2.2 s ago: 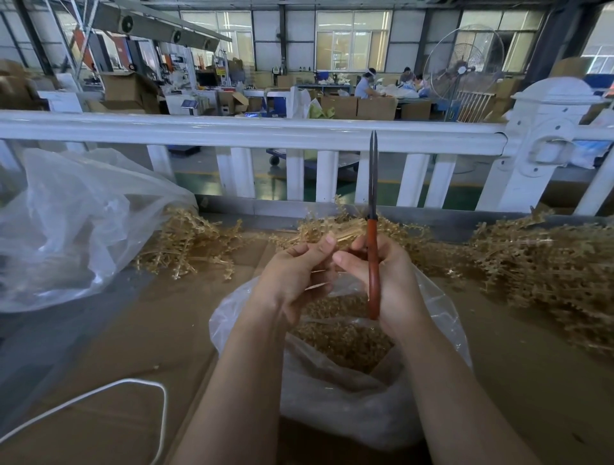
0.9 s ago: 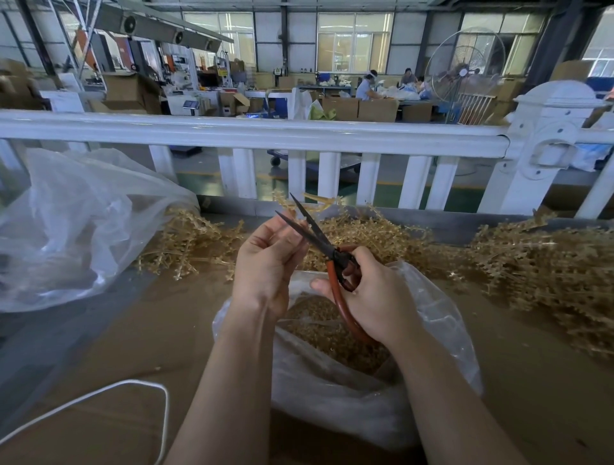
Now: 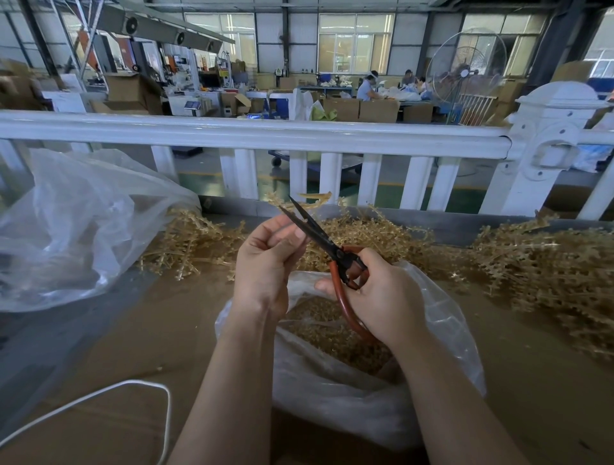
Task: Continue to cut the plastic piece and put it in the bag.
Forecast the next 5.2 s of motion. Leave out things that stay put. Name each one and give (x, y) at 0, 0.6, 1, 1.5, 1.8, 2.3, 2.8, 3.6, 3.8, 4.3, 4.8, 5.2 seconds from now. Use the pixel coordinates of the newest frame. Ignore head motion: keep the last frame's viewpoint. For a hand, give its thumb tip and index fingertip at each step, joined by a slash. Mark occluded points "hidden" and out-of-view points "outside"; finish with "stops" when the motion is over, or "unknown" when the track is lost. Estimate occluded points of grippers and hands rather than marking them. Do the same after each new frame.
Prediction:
red-handled scissors: (340, 255) (340, 254) (341, 254) (349, 242) (356, 238) (346, 246) (346, 254) stops
gold plastic sprig: (303, 208) (306, 212) (307, 212) (327, 238) (335, 242) (322, 228) (301, 206) (299, 213) stops
left hand: (305, 235)/(299, 219) (310, 238)/(303, 224) (310, 239)/(303, 223) (330, 250)/(318, 234) (341, 256)/(333, 240) (321, 239)/(321, 241) (305, 237)/(312, 240) (301, 238)/(311, 244) (305, 235)/(316, 240) stops
right hand: (315, 282)/(346, 271) (317, 281)/(353, 274) (317, 282)/(355, 274) (331, 261)/(338, 266) (336, 259)/(341, 261) (324, 269)/(339, 258) (322, 278)/(352, 264) (321, 281)/(344, 265) (320, 279)/(344, 265) (321, 279)/(347, 268) stops

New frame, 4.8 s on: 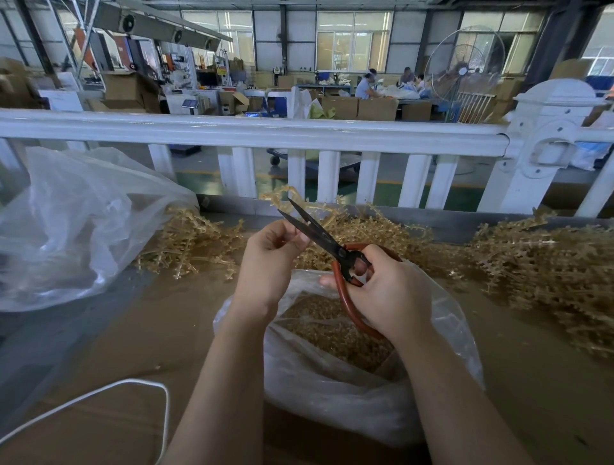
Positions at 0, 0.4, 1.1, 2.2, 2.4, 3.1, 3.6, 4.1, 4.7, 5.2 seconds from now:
red-handled scissors: (342, 254) (340, 254) (340, 257) (359, 237) (355, 240) (342, 255) stops
gold plastic sprig: (297, 209) (297, 209) (298, 210) (332, 241) (329, 240) (315, 224) (313, 222) stops
left hand: (305, 234)/(314, 240) (305, 235)/(313, 239) (306, 236)/(310, 243) (328, 240)/(330, 240) (322, 242)/(325, 244) (306, 242)/(317, 238) (308, 243)/(316, 244) (310, 239)/(317, 237) (316, 242)/(317, 242) (304, 238)/(310, 234)
right hand: (320, 276)/(351, 268) (319, 278)/(348, 268) (320, 281)/(346, 275) (339, 258)/(343, 260) (334, 261)/(338, 263) (321, 279)/(349, 266) (320, 276)/(353, 267) (322, 276)/(356, 272) (322, 274)/(351, 263) (322, 274)/(353, 268)

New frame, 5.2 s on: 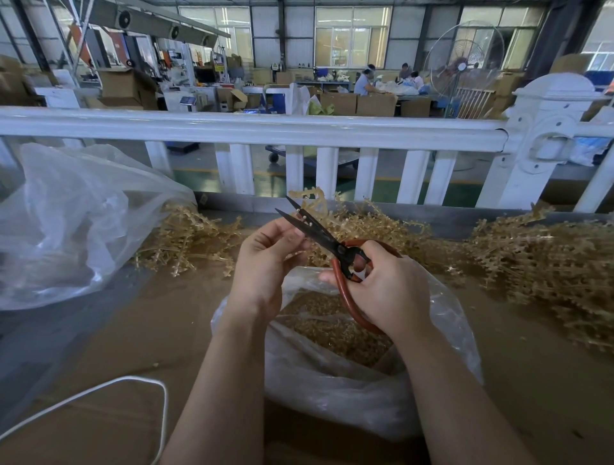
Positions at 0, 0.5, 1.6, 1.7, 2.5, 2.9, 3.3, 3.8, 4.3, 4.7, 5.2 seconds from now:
red-handled scissors: (341, 251) (342, 252) (345, 250) (345, 250) (344, 250) (344, 251) (345, 246) (365, 230) (366, 228) (371, 225) (373, 223)
gold plastic sprig: (309, 214) (309, 221) (315, 229) (315, 229) (314, 234) (314, 236) (311, 239) (320, 243) (321, 245) (323, 243) (321, 236)
left hand: (301, 235)/(308, 230) (296, 230)/(305, 227) (308, 231)/(315, 231) (308, 231)/(315, 229) (308, 233)/(315, 233) (307, 233)/(318, 233) (299, 233)/(302, 235) (286, 230)/(291, 227) (289, 230)/(296, 228) (312, 240)/(303, 231) (339, 257)/(336, 256)
right hand: (320, 270)/(351, 264) (320, 273)/(349, 264) (323, 271)/(353, 260) (324, 270)/(355, 263) (323, 271)/(347, 256) (322, 272)/(348, 261) (321, 267)/(342, 263) (343, 250)/(345, 256) (333, 261)/(349, 259) (338, 255)/(354, 255) (338, 252)/(353, 251)

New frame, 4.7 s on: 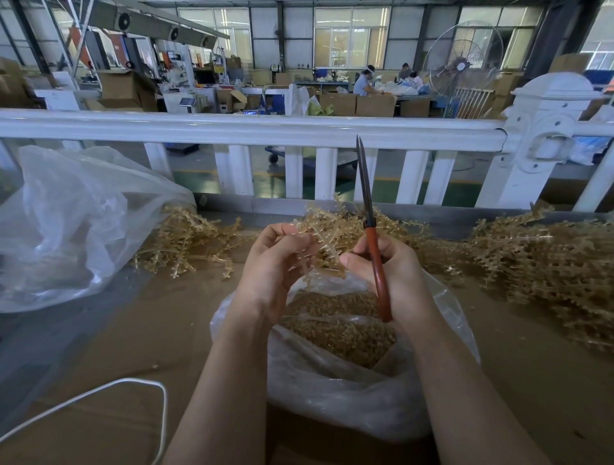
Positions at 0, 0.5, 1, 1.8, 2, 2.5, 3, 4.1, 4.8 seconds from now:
red-handled scissors: (369, 225) (371, 223) (372, 223) (346, 246) (342, 254) (338, 257) stops
gold plastic sprig: (321, 244) (318, 237) (309, 231) (283, 219) (277, 217) (274, 217) (274, 216) (297, 225) (296, 221)
left hand: (310, 241)/(301, 232) (337, 258)/(334, 257) (326, 251)/(326, 251) (310, 240)/(310, 237) (306, 237)/(308, 236) (303, 238)/(307, 236) (302, 236)/(305, 233) (305, 251)/(309, 250) (303, 247)/(304, 246)
right hand: (336, 256)/(352, 256) (336, 253)/(351, 252) (334, 256)/(349, 254) (321, 266)/(339, 258) (317, 278)/(338, 262) (316, 280)/(340, 267) (316, 279)/(342, 270) (314, 279)/(339, 262) (315, 280)/(338, 268)

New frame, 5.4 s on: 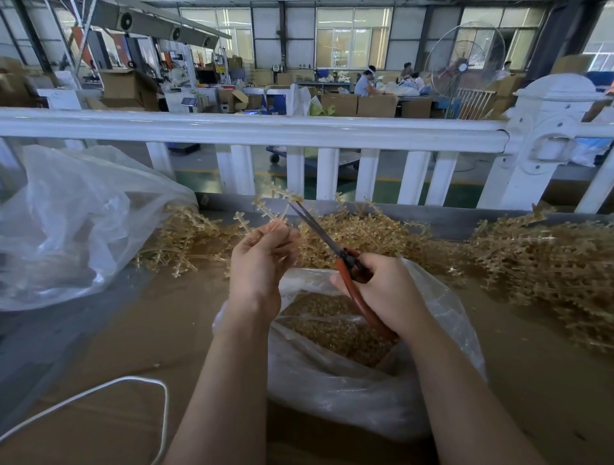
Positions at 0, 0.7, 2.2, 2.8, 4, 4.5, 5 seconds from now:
red-handled scissors: (346, 259) (368, 228) (371, 225) (343, 252) stops
gold plastic sprig: (272, 211) (321, 245) (328, 247) (311, 254) (304, 249) (304, 244) (315, 270)
left hand: (287, 227)/(290, 227) (327, 251)/(329, 250) (326, 244)/(326, 248) (308, 241)/(309, 248) (307, 237)/(308, 238) (308, 240)/(310, 233) (308, 235)/(319, 238)
right hand: (325, 274)/(340, 279) (342, 250)/(348, 251) (342, 245)/(354, 243) (319, 275)/(348, 266) (321, 273)/(353, 267) (325, 273)/(353, 265) (332, 270)/(355, 263)

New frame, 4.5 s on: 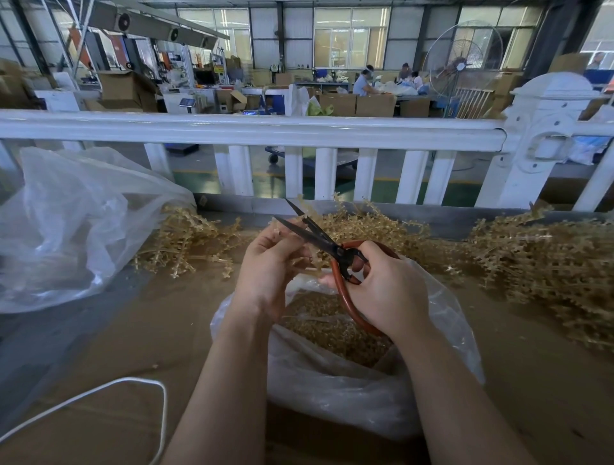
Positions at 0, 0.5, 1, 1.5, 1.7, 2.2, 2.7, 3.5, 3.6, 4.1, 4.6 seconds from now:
red-handled scissors: (340, 253) (340, 252) (341, 252) (339, 251) (339, 251) (338, 252) (359, 227) (367, 224) (367, 224) (382, 219) (386, 218)
gold plastic sprig: (301, 244) (312, 271) (311, 269) (308, 269) (308, 269) (309, 267) (317, 250) (327, 251) (327, 251) (324, 250) (321, 256)
left hand: (305, 241)/(307, 233) (305, 236)/(316, 239) (300, 241)/(309, 239) (303, 242)/(309, 246) (304, 239)/(310, 243) (304, 237)/(311, 244) (306, 236)/(307, 230) (320, 245)/(311, 232) (320, 244)/(311, 231) (317, 243)/(311, 230) (310, 233)/(315, 232)
right hand: (321, 273)/(350, 265) (329, 270)/(353, 263) (327, 269)/(354, 264) (330, 265)/(353, 268) (330, 265)/(353, 269) (327, 267)/(356, 275) (335, 250)/(337, 256) (332, 259)/(350, 256) (332, 259)/(349, 256) (345, 249)/(361, 250) (345, 247)/(362, 245)

